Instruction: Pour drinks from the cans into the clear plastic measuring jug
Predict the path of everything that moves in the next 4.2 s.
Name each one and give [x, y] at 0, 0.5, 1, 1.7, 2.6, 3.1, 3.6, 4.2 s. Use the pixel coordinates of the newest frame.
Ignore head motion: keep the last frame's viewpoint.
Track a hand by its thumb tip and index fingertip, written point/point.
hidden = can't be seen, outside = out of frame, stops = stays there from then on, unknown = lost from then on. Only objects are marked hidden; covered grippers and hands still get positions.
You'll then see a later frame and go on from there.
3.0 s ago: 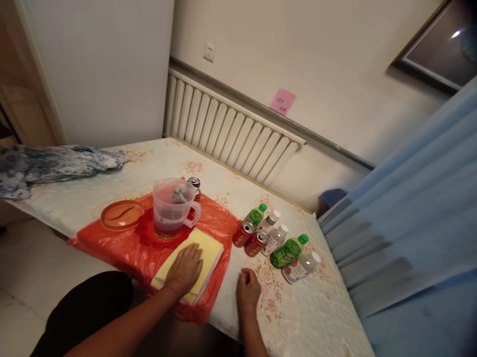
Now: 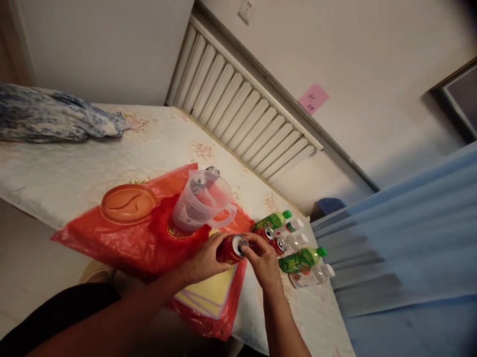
clear plastic measuring jug: [201, 202] [201, 202] [215, 196] [240, 184] [276, 261] [273, 264] [271, 260] [270, 258]
red can with silver top: [232, 249] [231, 251] [229, 262] [227, 258] [225, 231] stops
left hand: [227, 262]/[235, 237] [224, 267]/[232, 239] [220, 281]/[232, 248] [214, 281]/[233, 246] [217, 248]/[229, 221] stops

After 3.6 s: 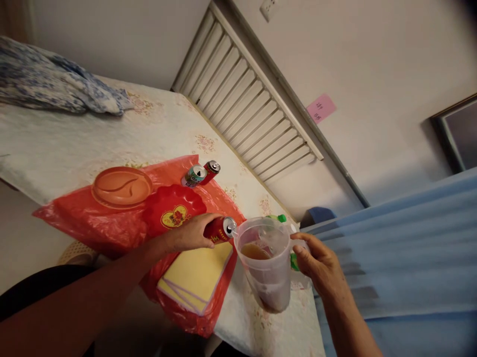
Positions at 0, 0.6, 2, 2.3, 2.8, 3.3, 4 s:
right hand: [293, 244]/[289, 241] [289, 240]/[287, 238] [285, 239]/[283, 236] stops

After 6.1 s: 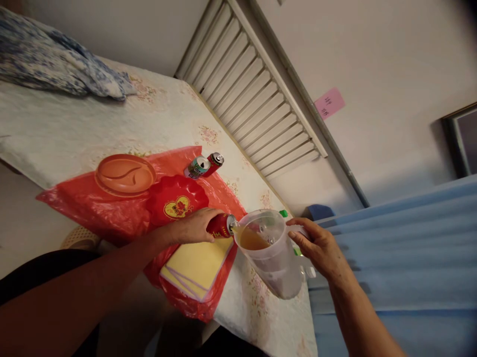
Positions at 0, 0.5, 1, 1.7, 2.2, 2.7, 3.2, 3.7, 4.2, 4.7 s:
clear plastic measuring jug: [269, 252] [269, 252] [270, 252] [269, 253] [269, 253] [266, 254] [269, 242] [241, 186] [201, 186] [205, 187]
red can with silver top: [221, 225] [222, 226] [222, 225] [221, 226] [221, 226] [220, 227] [220, 227] [216, 248] [215, 255] [225, 248]
right hand: [288, 232]/[286, 227] [288, 232]/[286, 228] [288, 231]/[286, 228] [287, 231]/[285, 228] [286, 232]/[285, 229] [287, 235]/[286, 231] [309, 221]/[303, 224] [282, 192]/[281, 195] [238, 190]/[235, 194] [245, 234]/[244, 229]

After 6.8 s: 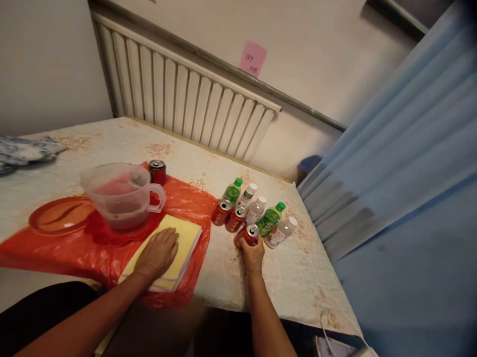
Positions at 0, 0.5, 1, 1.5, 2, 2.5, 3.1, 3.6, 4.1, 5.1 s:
red can with silver top: [247, 237] [249, 230] [249, 229] [249, 228] [249, 227] [250, 228] [249, 228] [246, 231] stops
left hand: [176, 242]/[179, 236] [175, 242]/[177, 235] [176, 242]/[178, 235] [176, 242]/[178, 235] [176, 242]/[178, 235] [175, 242]/[178, 235] [176, 242]/[179, 235] [173, 243]/[178, 237] [172, 249]/[180, 246] [170, 246]/[180, 242]

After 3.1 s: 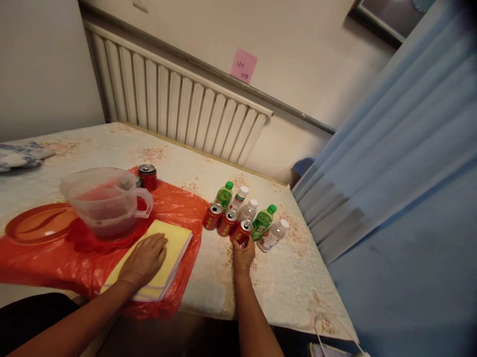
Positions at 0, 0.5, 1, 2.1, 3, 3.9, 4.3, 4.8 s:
clear plastic measuring jug: [104, 202] [104, 202] [104, 202] [104, 202] [104, 202] [99, 207] [104, 183] [148, 180]
red can with black top band: [148, 178] [148, 178] [148, 178] [151, 178] [162, 233] [154, 251] [153, 252] [147, 229]
left hand: [164, 248]/[168, 241] [162, 250]/[168, 243] [160, 256]/[169, 253] [158, 253]/[168, 249] [158, 252]/[164, 225] [134, 278]/[150, 246] [132, 277]/[153, 245] [129, 251]/[146, 222]
right hand: [236, 239]/[246, 233] [241, 244]/[248, 241] [189, 227]/[190, 223] [149, 182]/[146, 168] [156, 238]/[151, 213] [130, 194]/[139, 207] [138, 163]/[153, 180] [183, 147]/[205, 167]

